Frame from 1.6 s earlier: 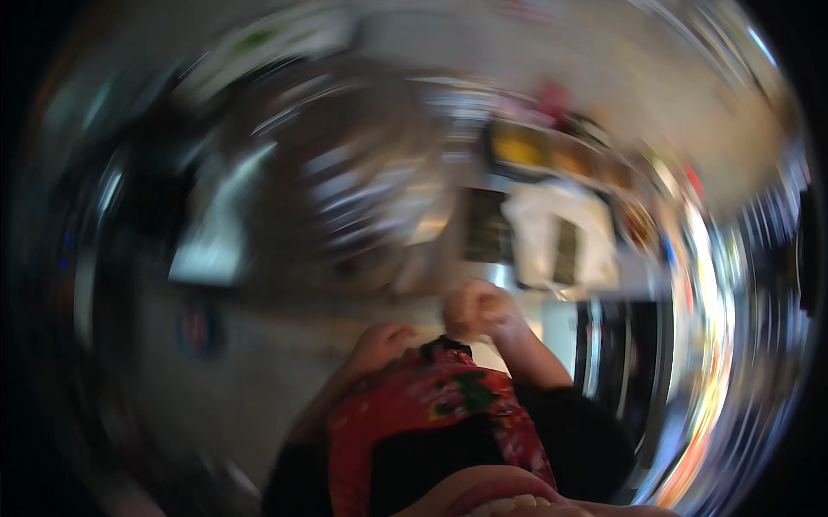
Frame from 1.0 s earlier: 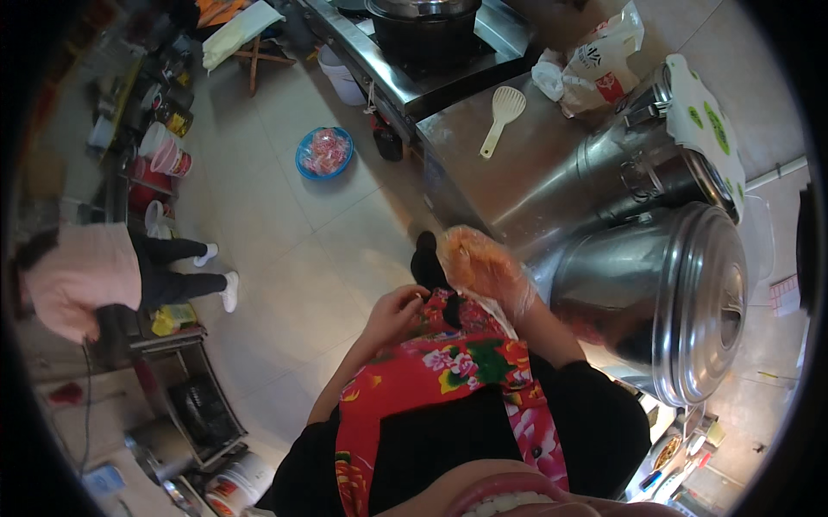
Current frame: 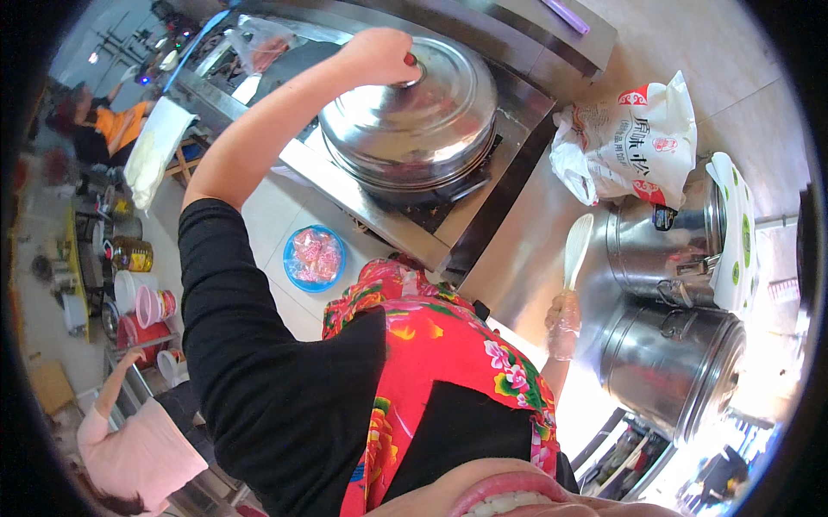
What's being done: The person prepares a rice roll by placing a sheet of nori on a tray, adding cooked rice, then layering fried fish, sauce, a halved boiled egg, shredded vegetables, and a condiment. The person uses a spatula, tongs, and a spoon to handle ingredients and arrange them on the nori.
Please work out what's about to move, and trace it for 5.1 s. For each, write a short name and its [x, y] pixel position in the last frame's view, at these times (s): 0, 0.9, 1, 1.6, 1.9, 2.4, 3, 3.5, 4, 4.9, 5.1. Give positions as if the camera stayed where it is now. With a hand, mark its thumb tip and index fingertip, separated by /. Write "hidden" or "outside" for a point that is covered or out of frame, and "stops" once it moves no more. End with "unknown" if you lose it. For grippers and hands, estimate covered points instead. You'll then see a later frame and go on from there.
white plastic rice paddle: [577, 248] [411, 110] [400, 106] [410, 143] [423, 130] [456, 99] [463, 111] [457, 100] [460, 110] [469, 96] [457, 90]
domed steel pot lid with red knob: [409, 106] [187, 188] [188, 190] [210, 181] [220, 179] [227, 186] [234, 180] [238, 178] [238, 179] [288, 120] [366, 94]
scoop of purple rice: hidden hidden hidden hidden hidden hidden hidden hidden [432, 118] [433, 82] [420, 78]
left hand: [414, 68]/[397, 64] [166, 195]/[174, 167] [167, 199]/[175, 171] [188, 195]/[197, 168] [195, 193]/[204, 166] [196, 205]/[204, 178] [203, 201]/[212, 175] [208, 199]/[218, 174] [210, 203]/[219, 178] [235, 142]/[250, 120] [290, 94]/[308, 82]
right hand: [566, 297]/[559, 293] [451, 128]/[465, 129] [445, 125]/[459, 125] [459, 152]/[474, 154] [471, 142]/[485, 143] [490, 104]/[505, 101] [488, 129]/[497, 125] [490, 117]/[479, 91] [473, 124]/[481, 122] [486, 118]/[487, 101] [480, 116]/[483, 94]

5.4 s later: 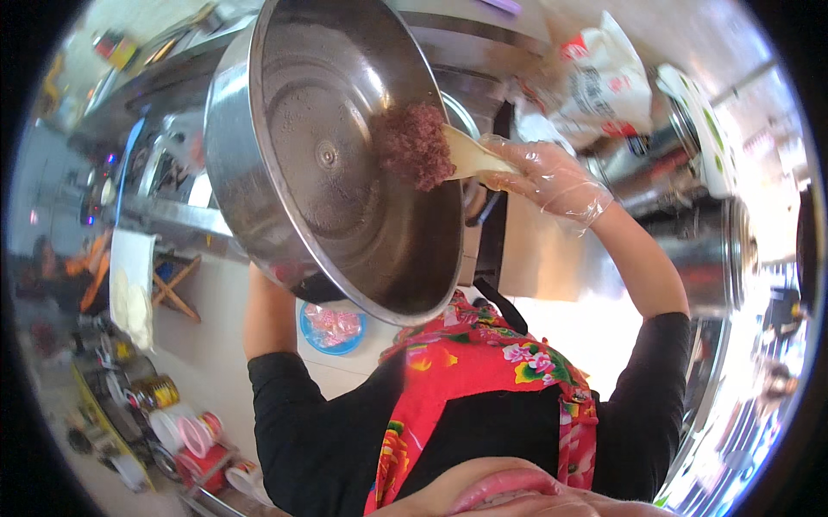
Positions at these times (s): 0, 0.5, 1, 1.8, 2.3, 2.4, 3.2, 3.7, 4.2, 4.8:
white plastic rice paddle: [466, 155] [570, 228] [577, 233] [544, 162] [483, 139] [479, 132] [465, 151] [468, 142] [527, 95] [337, 184]
domed steel pot lid with red knob: [331, 155] [408, 171] [512, 200] [447, 174] [390, 192] [389, 191] [423, 166] [409, 174] [299, 178] [81, 303]
scoop of purple rice: [413, 145] [575, 201] [567, 180] [515, 141] [454, 150] [453, 147] [461, 145] stops
left hand: [273, 173]/[285, 157] [373, 205]/[378, 205] [491, 174]/[504, 182] [413, 175]/[429, 169] [367, 194]/[381, 181] [368, 193]/[382, 179] [388, 174]/[400, 170] [375, 181]/[386, 176] [298, 216]/[311, 203] [99, 326]/[95, 307]
right hand: [494, 181]/[489, 147] [579, 259]/[589, 236] [571, 254]/[590, 253] [550, 184]/[558, 175] [511, 139]/[510, 130] [510, 128]/[507, 122] [496, 192]/[492, 158] [500, 177]/[494, 154] [542, 166]/[536, 140] [403, 223]/[375, 214]

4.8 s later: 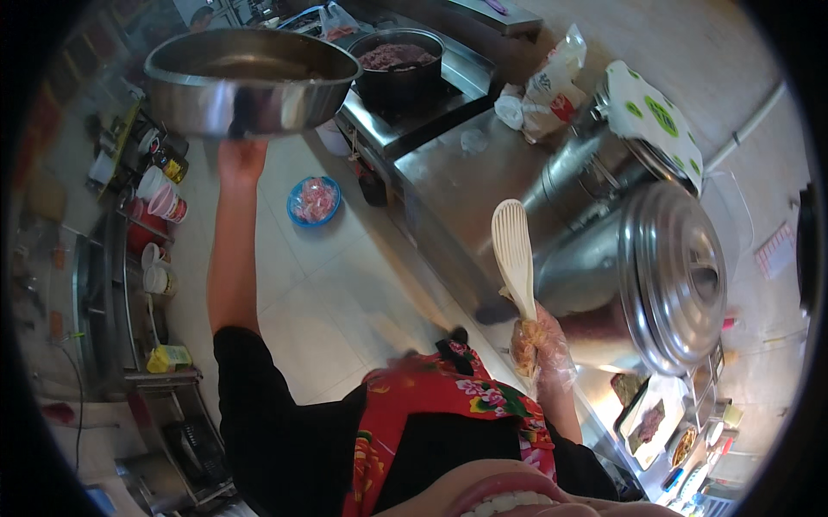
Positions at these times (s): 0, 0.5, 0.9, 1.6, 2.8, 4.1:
white plastic rice paddle: [515, 256] [554, 278] [520, 216] [478, 315] outside [617, 509]
domed steel pot lid with red knob: [251, 83] [393, 41] [362, 30] [385, 74] [385, 74] hidden
scoop of purple rice: [651, 421] [651, 421] [651, 421] [651, 421] [651, 421] [597, 516]
left hand: [224, 111]/[237, 97] [360, 9]/[346, 19] [387, 17]/[374, 14] [328, 196]/[339, 206] [455, 498]/[459, 495] outside
right hand: [531, 325]/[512, 298] [546, 347]/[540, 309] [479, 289]/[496, 256] [410, 398]/[419, 377] outside outside/[615, 516]

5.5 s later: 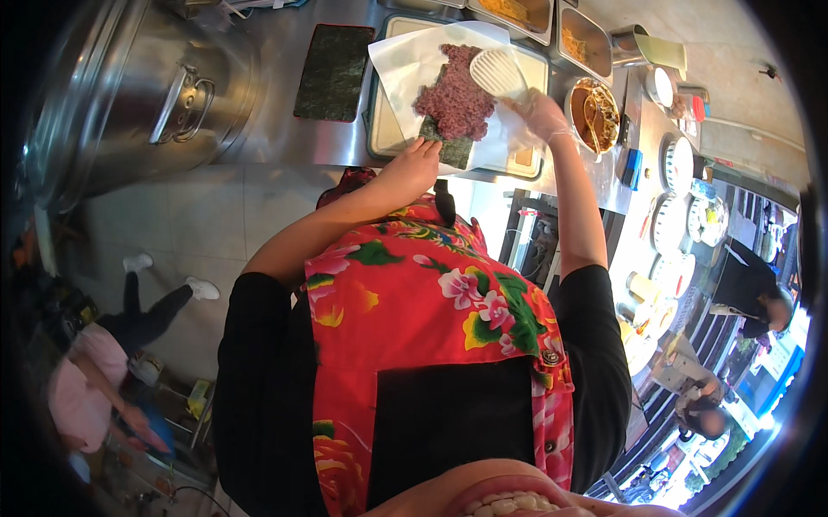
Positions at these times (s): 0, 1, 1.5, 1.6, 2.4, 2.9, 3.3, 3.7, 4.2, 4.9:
white plastic rice paddle: [501, 76] [471, 78] [474, 157] [484, 157] [458, 140] [538, 25] outside outside outside outside
scoop of purple rice: [454, 97] [451, 106] [464, 90] [466, 89] [471, 84] [500, 117] stops
left hand: [427, 172]/[434, 153] [429, 168]/[436, 149] [429, 170]/[435, 154] [430, 171]/[436, 154] [422, 173]/[431, 157] [414, 173]/[418, 161] [426, 180]/[430, 168] [417, 153]/[427, 142] [519, 221]/[527, 222] [578, 297]/[581, 298]
right hand: [504, 91]/[524, 96] [485, 107]/[511, 102] [481, 183]/[503, 174] [481, 187]/[503, 174] [469, 170]/[499, 143] [551, 71]/[556, 56] outside outside [573, 255]/[578, 245] [628, 335]/[627, 334]

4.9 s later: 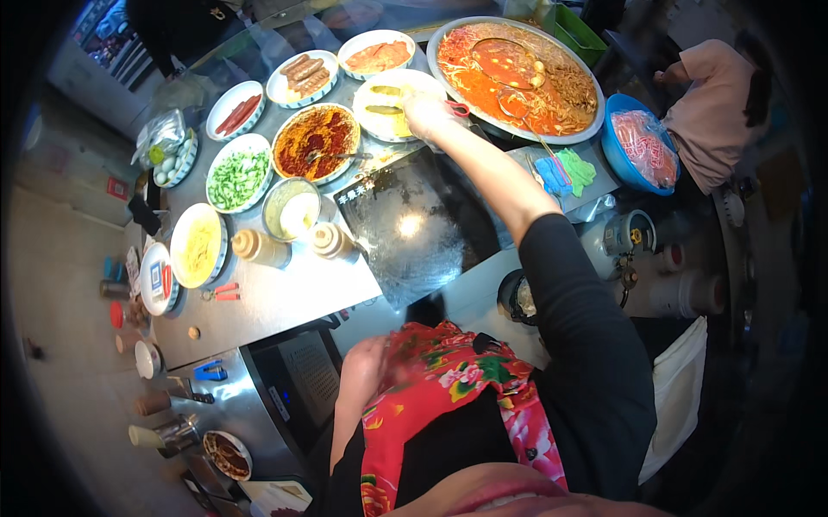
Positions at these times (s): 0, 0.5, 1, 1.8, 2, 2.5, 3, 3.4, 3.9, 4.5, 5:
metal tongs: [393, 102] [467, 63] [488, 81] [478, 70] [475, 62] [475, 43] [412, 84] [416, 83] [492, 90] [495, 74] [498, 97]
wire skimmer with red handle: [528, 125] [528, 125] [528, 125] [528, 125] [528, 125] [528, 125] [528, 125] [528, 125] [528, 125] [514, 129] [476, 109]
sauce-coated fried fish slice: hidden hidden hidden hidden hidden [449, 49] [404, 92] [406, 92] [407, 110] stops
left hand: [386, 352]/[386, 339] [380, 383]/[376, 381] [423, 363]/[421, 360] [430, 375]/[428, 374] [428, 380]/[427, 378] [426, 377]/[425, 374] [428, 378]/[428, 375] [431, 380]/[431, 378] [430, 351]/[429, 349] [547, 181]/[543, 185] [471, 158]/[469, 166]
right hand: [410, 113]/[411, 112] [484, 73]/[480, 65] [498, 80]/[493, 76] [495, 73]/[495, 67] [492, 68]/[489, 63] [482, 56]/[472, 42] [420, 97]/[412, 93] [431, 92]/[422, 87] [505, 79]/[505, 77] [514, 68]/[511, 66] [517, 95]/[513, 92]

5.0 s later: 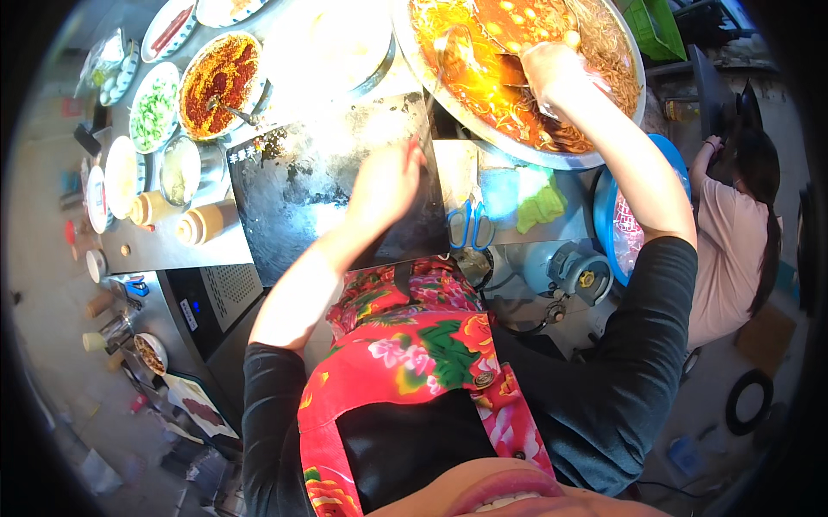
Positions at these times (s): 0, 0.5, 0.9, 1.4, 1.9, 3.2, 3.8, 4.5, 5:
metal tongs: [514, 65] [501, 50] [518, 60] [531, 66] [563, 77] outside outside [90, 392] [182, 414]
wire skimmer with red handle: [437, 90] [429, 62] [425, 69] [425, 72] [459, 117] [468, 134] [468, 134] hidden hidden
sauce-coated fried fish slice: [349, 57] [349, 57] [349, 57] [349, 57] [349, 57] [338, 35] [293, 24] [105, 416] [197, 431]
left hand: [417, 152]/[414, 159] [399, 91]/[397, 97] [403, 111]/[407, 125] [408, 118]/[406, 129] [476, 156]/[479, 166] [315, 283]/[315, 270] [322, 326]/[322, 317] [264, 424]/[259, 418] [203, 453]/[202, 448]
right hand: [543, 73]/[540, 66] [510, 84]/[519, 70] [530, 82]/[538, 65] [554, 87]/[547, 73] [586, 92]/[591, 80] outside outside [96, 394]/[83, 389] [184, 414]/[180, 403]

